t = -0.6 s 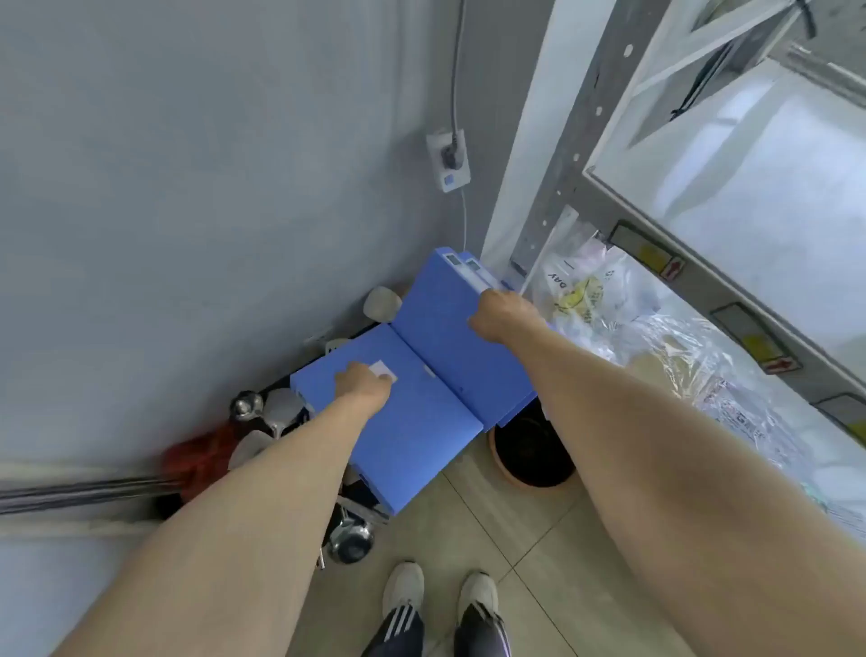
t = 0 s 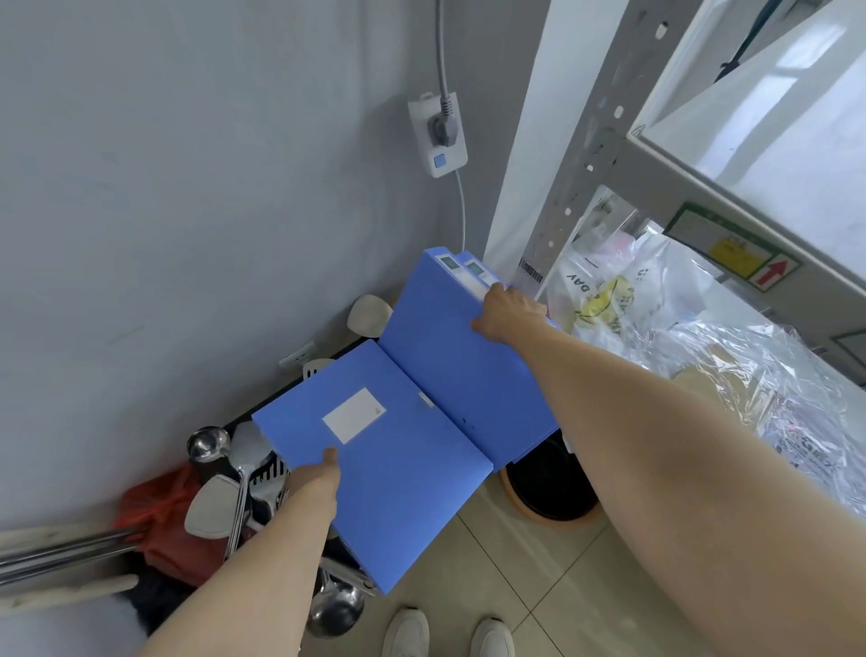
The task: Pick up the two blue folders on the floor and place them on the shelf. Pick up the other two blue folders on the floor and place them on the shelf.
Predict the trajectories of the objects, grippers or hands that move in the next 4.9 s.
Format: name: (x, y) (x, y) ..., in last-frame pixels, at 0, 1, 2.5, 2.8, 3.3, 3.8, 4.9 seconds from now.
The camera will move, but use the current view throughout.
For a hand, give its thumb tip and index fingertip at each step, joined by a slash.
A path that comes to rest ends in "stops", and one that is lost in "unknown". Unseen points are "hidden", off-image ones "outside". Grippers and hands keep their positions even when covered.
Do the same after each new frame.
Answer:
blue box folder with green spine logo: (379, 454) (379, 436) hidden outside outside outside outside
blue box folder with green spine logo: (463, 359) (488, 352) outside outside outside outside outside
thin blue folder with red spine logo: hidden (481, 491) (481, 491) (481, 491) (481, 491) (481, 491) (375, 457)
blue box folder with green spine logo: (479, 271) (479, 271) (479, 271) (479, 271) (479, 271) (479, 271) (482, 360)
left hand: (329, 444)/(318, 481) (380, 366)/(333, 375) outside outside outside (801, 68)/(773, 6) (348, 468)/(339, 497)
right hand: (482, 321)/(500, 296) (467, 322)/(510, 284) outside outside outside outside (504, 333)/(541, 309)

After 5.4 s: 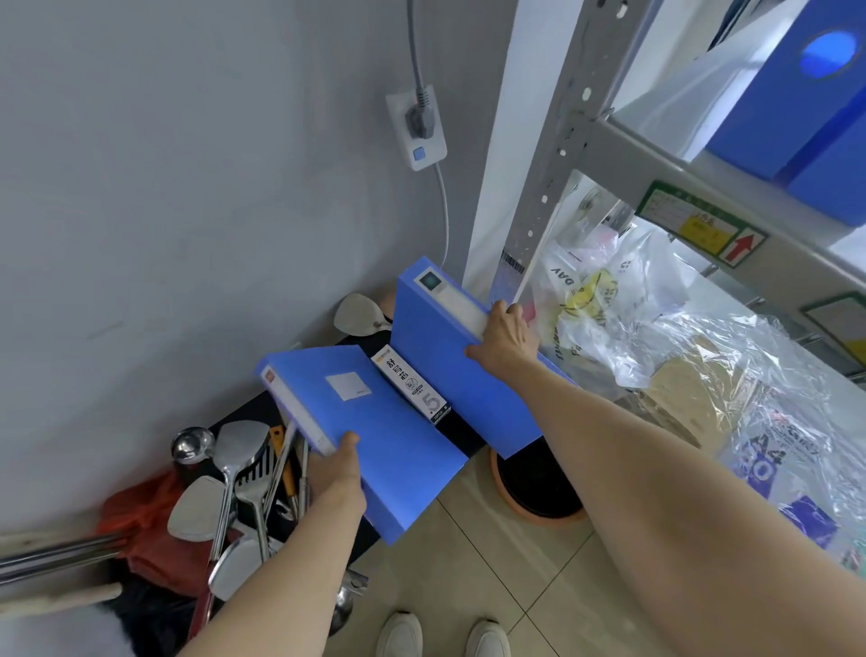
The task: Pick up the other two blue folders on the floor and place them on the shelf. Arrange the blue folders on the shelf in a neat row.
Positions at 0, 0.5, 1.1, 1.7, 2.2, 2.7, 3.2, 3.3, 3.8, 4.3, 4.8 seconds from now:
blue box folder with green spine logo: (785, 88) (785, 88) (785, 88) (785, 88) (785, 88) (785, 88) (785, 88) (785, 88) (785, 88) (786, 2) outside
blue box folder with green spine logo: (836, 165) (836, 165) (836, 165) (836, 165) (836, 165) (836, 165) (836, 165) (836, 165) (836, 165) outside outside
thin blue folder with red spine logo: (368, 431) (372, 360) hidden hidden outside outside outside outside outside outside outside
blue box folder with green spine logo: (463, 359) (478, 306) outside hidden hidden outside outside outside outside outside outside
left hand: (356, 433)/(341, 445) (393, 362)/(359, 360) (630, 416)/(526, 265) unknown
right hand: (469, 351)/(495, 318) (482, 316)/(526, 288) (749, 297)/outside unknown

